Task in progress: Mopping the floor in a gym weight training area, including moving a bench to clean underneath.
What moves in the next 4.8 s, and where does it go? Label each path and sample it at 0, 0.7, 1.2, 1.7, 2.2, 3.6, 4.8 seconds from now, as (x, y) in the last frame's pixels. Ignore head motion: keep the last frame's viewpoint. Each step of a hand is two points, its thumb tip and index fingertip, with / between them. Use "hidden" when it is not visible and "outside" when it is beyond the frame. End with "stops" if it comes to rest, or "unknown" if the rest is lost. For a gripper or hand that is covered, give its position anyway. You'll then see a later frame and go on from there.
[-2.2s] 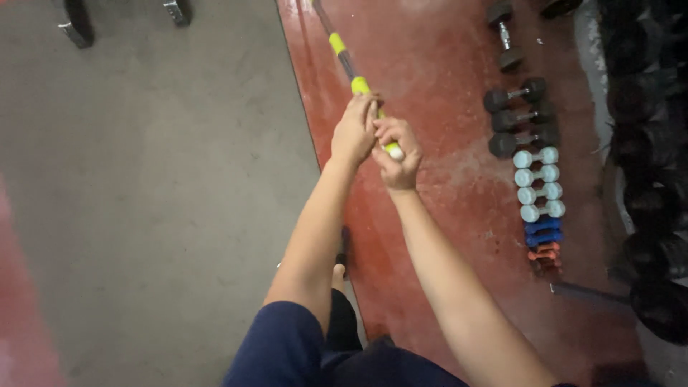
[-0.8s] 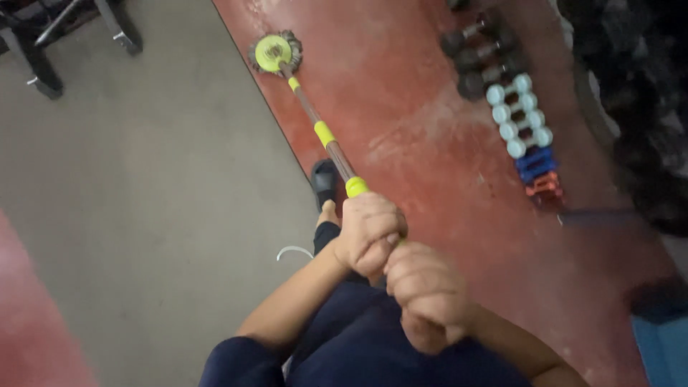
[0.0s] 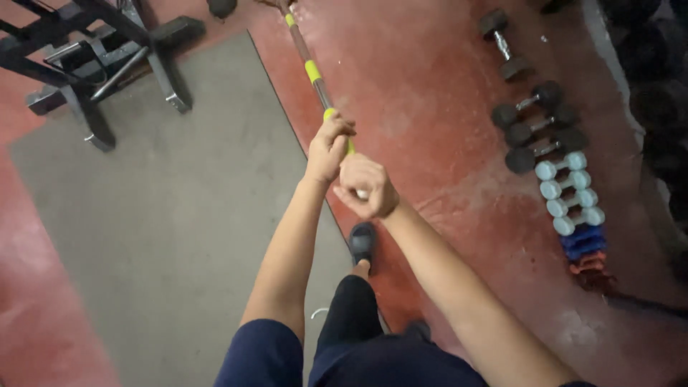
yellow-green spin mop: (313, 71) outside (517, 359) (385, 15) outside outside outside
left hand: (342, 137)/(350, 133) outside outside (429, 108)/(424, 103) (420, 63)/(416, 79) (501, 24)/(499, 27) outside
right hand: (339, 181)/(351, 190) outside outside (430, 124)/(438, 129) (422, 95)/(430, 95) (518, 52)/(528, 49) outside

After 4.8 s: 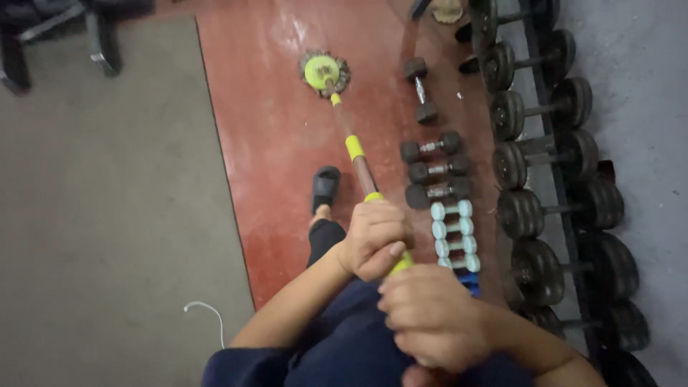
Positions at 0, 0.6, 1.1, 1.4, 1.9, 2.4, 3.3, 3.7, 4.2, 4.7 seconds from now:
yellow-green spin mop: (354, 147) outside outside outside (449, 165) (444, 99) outside (399, 12) (489, 239) (441, 34)
left hand: (404, 251)/(408, 247) (366, 46)/(368, 51) outside outside (485, 245)/(488, 232) (470, 197)/(472, 184) outside (408, 61)/(414, 67) (511, 267)/(503, 259) (447, 101)/(458, 107)
right hand: (403, 383)/(401, 342) (353, 76)/(360, 61) outside outside (510, 300)/(516, 308) (484, 231)/(489, 235) outside (422, 82)/(428, 84) (517, 320)/(522, 328) (468, 135)/(474, 135)

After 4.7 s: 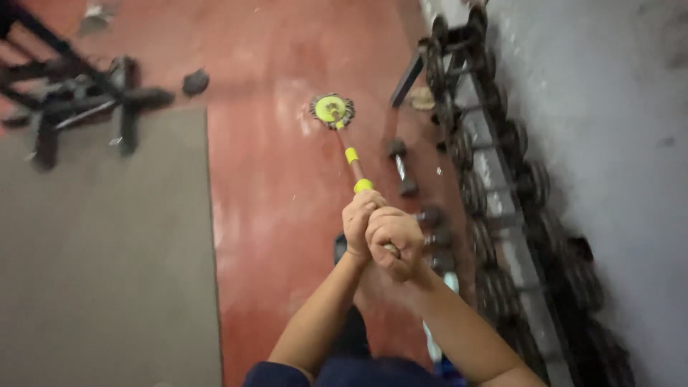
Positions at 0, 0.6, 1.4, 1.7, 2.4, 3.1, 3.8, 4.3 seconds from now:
yellow-green spin mop: (351, 155) (327, 11) (418, 318) (397, 279) (344, 20) (384, 189) outside outside
left hand: (370, 206)/(383, 210) (353, 64)/(359, 64) (458, 344)/(465, 349) (433, 341)/(439, 336) (368, 75)/(370, 81) (394, 236)/(400, 242) outside outside
right hand: (372, 246)/(380, 245) (345, 56)/(350, 60) outside outside (359, 70)/(360, 72) (395, 283)/(401, 286) outside outside

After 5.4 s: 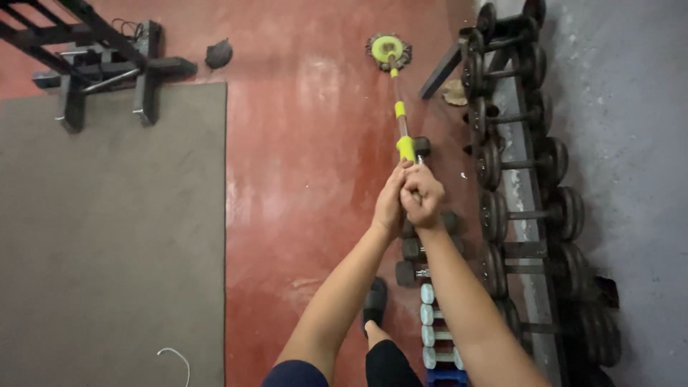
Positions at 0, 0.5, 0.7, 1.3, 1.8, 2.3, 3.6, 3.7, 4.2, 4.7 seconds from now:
yellow-green spin mop: (400, 110) (372, 247) (354, 358) outside (409, 251) (422, 151) outside outside (309, 201) (300, 356)
left hand: (400, 171)/(412, 159) (380, 313)/(379, 296) outside outside (434, 359)/(440, 329) (436, 221)/(440, 202) outside outside (355, 287)/(353, 248) outside
right hand: (405, 189)/(409, 189) (367, 355)/(369, 352) outside outside (425, 381)/(417, 357) (420, 233)/(425, 231) outside outside (341, 283)/(345, 276) outside

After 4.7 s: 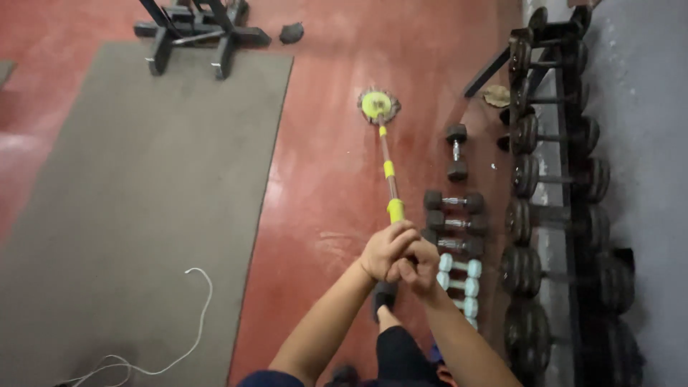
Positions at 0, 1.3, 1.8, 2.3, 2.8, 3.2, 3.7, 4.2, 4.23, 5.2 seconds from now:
yellow-green spin mop: (389, 169) (378, 200) (359, 184) (319, 363) (333, 317) (360, 168) (340, 210) (291, 357) (292, 363) outside
left hand: (414, 262)/(420, 236) (391, 268)/(388, 258) (360, 247)/(360, 245) outside outside (376, 229)/(371, 214) (345, 278)/(341, 262) outside outside outside
right hand: (401, 260)/(404, 258) (399, 276)/(392, 266) (364, 250)/(360, 240) outside outside (382, 235)/(373, 238) (348, 284)/(344, 274) outside outside outside

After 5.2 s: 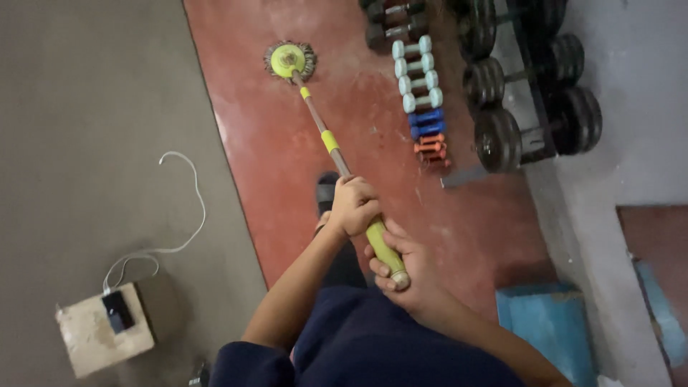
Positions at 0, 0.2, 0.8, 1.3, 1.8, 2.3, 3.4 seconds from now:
yellow-green spin mop: (329, 141) (309, 70) outside (331, 105) (357, 218) (327, 52) (348, 181)
left hand: (381, 214)/(375, 211) (361, 141)/(353, 142) (308, 21)/(306, 27) (370, 194)/(362, 192) (377, 342)/(358, 318) (344, 138)/(339, 132) (361, 282)/(353, 269)
right hand: (387, 233)/(376, 222) (367, 153)/(357, 145) (313, 33)/(313, 32) (379, 213)/(372, 202) (405, 376)/(386, 348) (356, 149)/(341, 145) (380, 367)/(376, 355)

